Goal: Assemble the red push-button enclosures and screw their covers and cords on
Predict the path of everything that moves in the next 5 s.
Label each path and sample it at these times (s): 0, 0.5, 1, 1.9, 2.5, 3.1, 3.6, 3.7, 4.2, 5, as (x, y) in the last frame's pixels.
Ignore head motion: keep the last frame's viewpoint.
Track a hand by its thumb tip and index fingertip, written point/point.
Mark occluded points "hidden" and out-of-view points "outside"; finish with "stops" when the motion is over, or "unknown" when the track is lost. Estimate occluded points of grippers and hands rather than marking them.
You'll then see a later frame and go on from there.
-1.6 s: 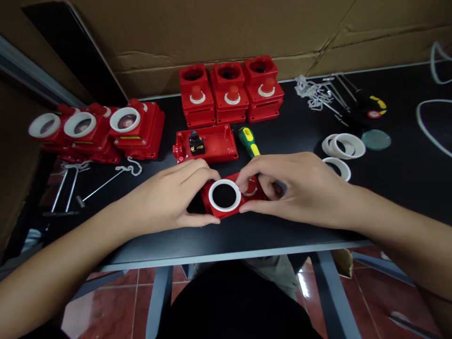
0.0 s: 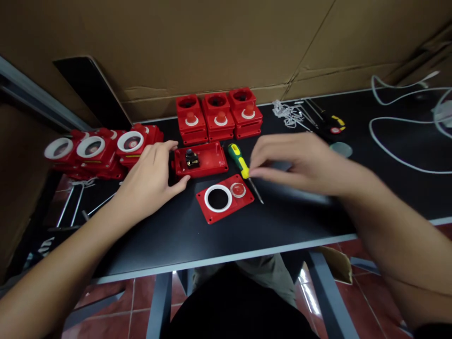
red enclosure base with switch: (201, 161) (203, 161) (207, 165) (218, 179) (218, 181) stops
black gasket with red label: (333, 130) hidden hidden hidden (248, 153) (210, 197) (213, 196) (213, 194) (229, 168) (223, 173)
stack of black gaskets: (328, 133) (328, 133) (327, 131) (337, 112) (237, 157) (199, 201) (202, 199) (200, 199) (172, 159) (178, 165)
left hand: (187, 175)/(179, 145) (189, 177)/(181, 149) (197, 183)/(190, 151) (202, 196)/(203, 163) (206, 198)/(206, 163) (222, 210)/(214, 181) (218, 210)/(219, 177) (215, 209)/(217, 176) (185, 166)/(178, 147) (177, 170)/(181, 161)
right hand: (253, 176)/(251, 173) (331, 129)/(334, 130) (330, 130)/(334, 132) (339, 117)/(342, 114) (245, 157)/(250, 148) (214, 205)/(216, 196) (213, 209)/(219, 192) (215, 205)/(221, 191) (232, 175)/(237, 167) (227, 176)/(226, 172)

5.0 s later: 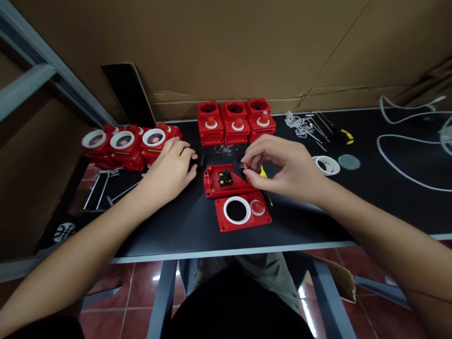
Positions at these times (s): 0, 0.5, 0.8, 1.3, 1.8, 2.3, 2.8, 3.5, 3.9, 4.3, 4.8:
black gasket with red label: (242, 169) (226, 173) stops
clear round disc: (349, 162) (349, 162) (349, 162) (349, 162) (349, 162) (349, 162) (349, 161) (350, 161) (332, 153) (313, 144) (268, 154)
clear round disc: (349, 163) (349, 163) (349, 163) (349, 163) (349, 163) (349, 163) (349, 162) (350, 161) (332, 153) (313, 145) (268, 155)
left hand: (194, 166)/(198, 158) (218, 181)/(219, 166) (220, 182)/(221, 167) (223, 186)/(221, 167) (224, 193)/(222, 165) (224, 192)/(225, 166) (225, 186)/(224, 164) (222, 185)/(225, 164) (222, 186)/(225, 165) (223, 188)/(225, 167) (223, 190)/(225, 167)
right hand: (245, 173)/(244, 169) (230, 178)/(223, 174) (232, 177)/(226, 170) (247, 186)/(245, 183) (239, 232)/(237, 201) (232, 227)/(246, 206) (300, 128)/(307, 139) (344, 159)/(349, 157) unknown

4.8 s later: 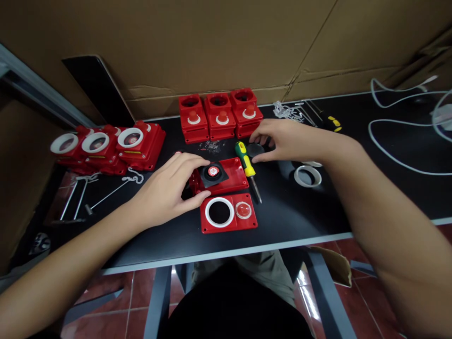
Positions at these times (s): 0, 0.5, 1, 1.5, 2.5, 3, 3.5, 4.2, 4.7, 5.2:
red cover with white ring: (228, 212) (228, 212) (228, 212) (228, 212) (228, 212) (228, 212) (228, 212) (228, 212) (229, 213) (226, 221)
clear round disc: (256, 150) (255, 150) (258, 148) (259, 148) (217, 168) (213, 172) stops
left hand: (208, 191)/(209, 166) (207, 191)/(209, 167) (208, 191)/(208, 167) (208, 191)/(209, 166) (207, 189)/(208, 167) (204, 187)/(207, 165) (204, 186)/(207, 166) (201, 185)/(204, 159) (203, 187)/(205, 163) (196, 181)/(205, 163)
right hand: (252, 161)/(249, 146) (256, 158)/(251, 148) (258, 157)/(251, 151) (261, 157)/(255, 151) (225, 180)/(218, 173) (218, 184)/(214, 175) (218, 184)/(212, 170) (253, 206)/(250, 204) (245, 216)/(250, 212) (246, 220)/(248, 214)

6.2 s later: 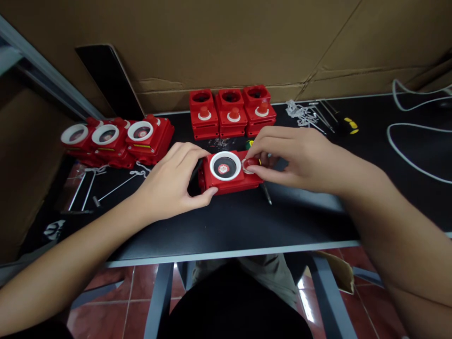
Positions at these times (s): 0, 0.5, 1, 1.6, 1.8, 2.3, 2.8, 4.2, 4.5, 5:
red cover with white ring: (234, 169) (234, 169) (234, 169) (233, 169) (233, 169) (234, 170) (234, 170) (233, 171) (233, 171) (220, 171)
red enclosure base with switch: (228, 180) (228, 181) (229, 181) (229, 181) (228, 181) (229, 182) (229, 182) (230, 184) (230, 184) (220, 184)
black gasket with red label: (224, 169) (224, 169) (224, 169) (225, 168) (225, 169) (225, 169) (225, 168) (224, 168) (223, 169) (211, 169)
clear round disc: (224, 168) (224, 168) (224, 168) (225, 168) (225, 168) (225, 169) (225, 168) (224, 168) (223, 169) (211, 169)
left hand: (213, 188)/(211, 161) (213, 188)/(219, 153) (212, 186)/(224, 171) (212, 185)/(227, 172) (211, 185)/(227, 171) (217, 186)/(222, 162) (215, 185)/(221, 172) (221, 197)/(221, 150) (214, 196)/(218, 150) (213, 195)/(213, 151)
right hand: (250, 169)/(246, 165) (249, 172)/(247, 168) (250, 171)/(246, 167) (249, 171)/(245, 167) (248, 172)/(245, 167) (250, 172)/(246, 167) (250, 172)/(246, 168) (254, 188)/(236, 159) (255, 188)/(237, 160) (241, 193)/(228, 160)

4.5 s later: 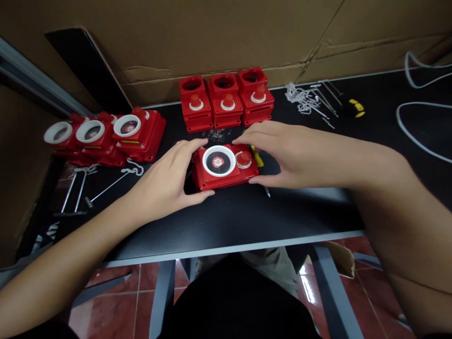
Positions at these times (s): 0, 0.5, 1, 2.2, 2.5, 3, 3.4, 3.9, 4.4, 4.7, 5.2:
red cover with white ring: (227, 164) (214, 165) stops
red enclosure base with switch: (225, 178) (214, 179) stops
black gasket with red label: (218, 162) (204, 163) stops
clear round disc: (218, 162) (204, 163) stops
left hand: (209, 191)/(211, 143) (207, 191)/(206, 144) (206, 191)/(205, 147) (204, 188)/(203, 145) (208, 191)/(203, 145) (207, 189)/(205, 145) (207, 189)/(205, 144) (207, 189)/(205, 144) (205, 190)/(201, 139) (203, 190)/(200, 136) (210, 189)/(201, 133)
right hand: (252, 181)/(232, 152) (237, 187)/(222, 153) (245, 181)/(230, 143) (276, 124)/(280, 129) (282, 113)/(284, 121) (315, 89)/(294, 86) (349, 74)/(329, 65) (329, 93)/(317, 92) (311, 112)/(310, 116) (318, 111)/(320, 115) (258, 156)/(256, 161)

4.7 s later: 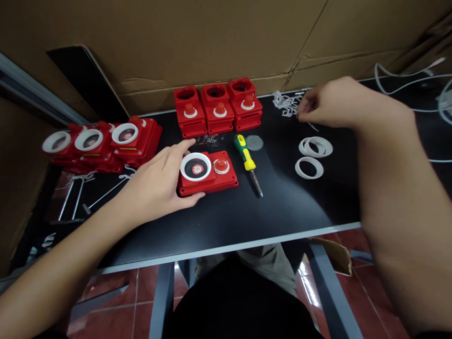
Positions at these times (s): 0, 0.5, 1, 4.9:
small metal screw: hidden (243, 159) (235, 173) hidden
right hand: (303, 117)/(305, 120) (248, 159)/(247, 164) (239, 177)/(239, 176) unknown

